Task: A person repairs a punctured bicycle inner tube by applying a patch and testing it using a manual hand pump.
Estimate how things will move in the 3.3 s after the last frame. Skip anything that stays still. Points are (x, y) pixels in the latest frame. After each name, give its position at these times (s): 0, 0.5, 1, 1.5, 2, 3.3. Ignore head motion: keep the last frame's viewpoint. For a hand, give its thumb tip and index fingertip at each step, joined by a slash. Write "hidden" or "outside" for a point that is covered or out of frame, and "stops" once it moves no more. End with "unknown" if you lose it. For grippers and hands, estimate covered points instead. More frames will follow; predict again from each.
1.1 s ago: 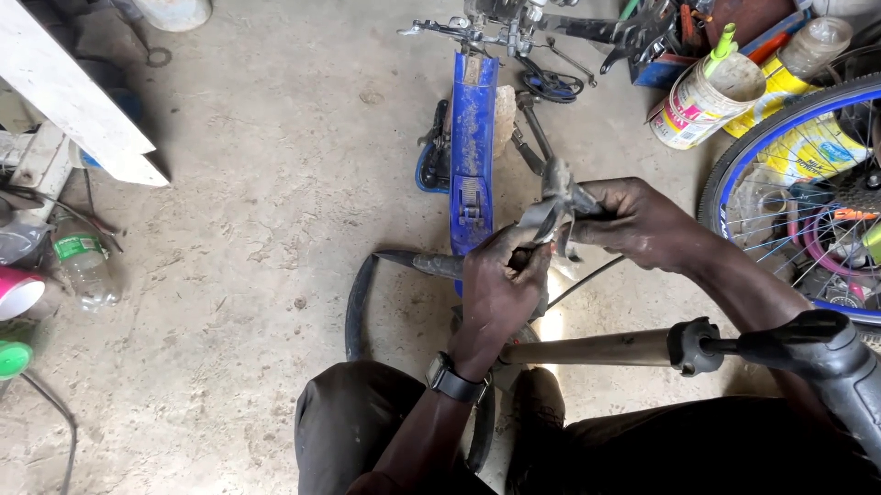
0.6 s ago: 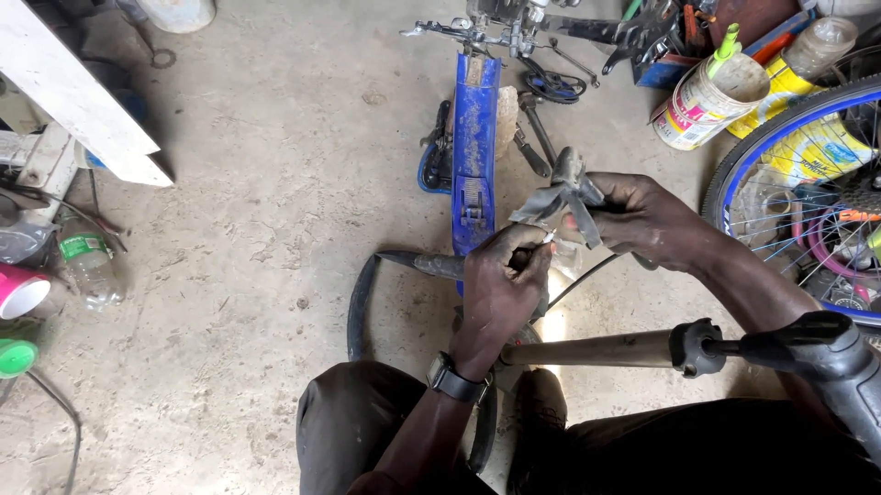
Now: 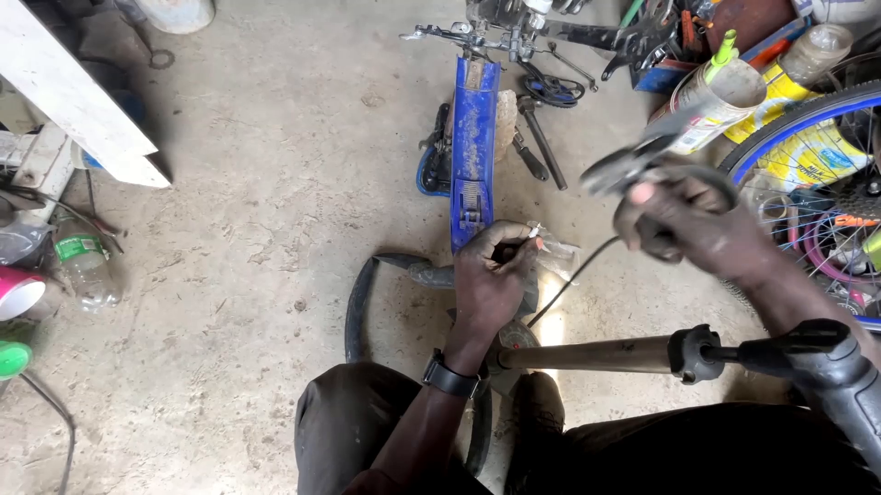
black bicycle inner tube: (434, 274) (434, 272) (433, 279) (431, 283) (420, 291) (448, 269)
pump hose with rubber-wrapped nozzle: (630, 168) (553, 211) (549, 219) stops
left hand: (540, 244)/(535, 240) (547, 247)/(544, 243) (540, 249)/(536, 244) (541, 254)/(539, 245) (534, 246)/(540, 236) (566, 222)/(543, 236)
right hand: (633, 188)/(604, 196) (579, 208)/(556, 227) (567, 222)/(556, 253) (564, 223)/(563, 262) (569, 222)/(568, 257) (547, 229)/(571, 248)

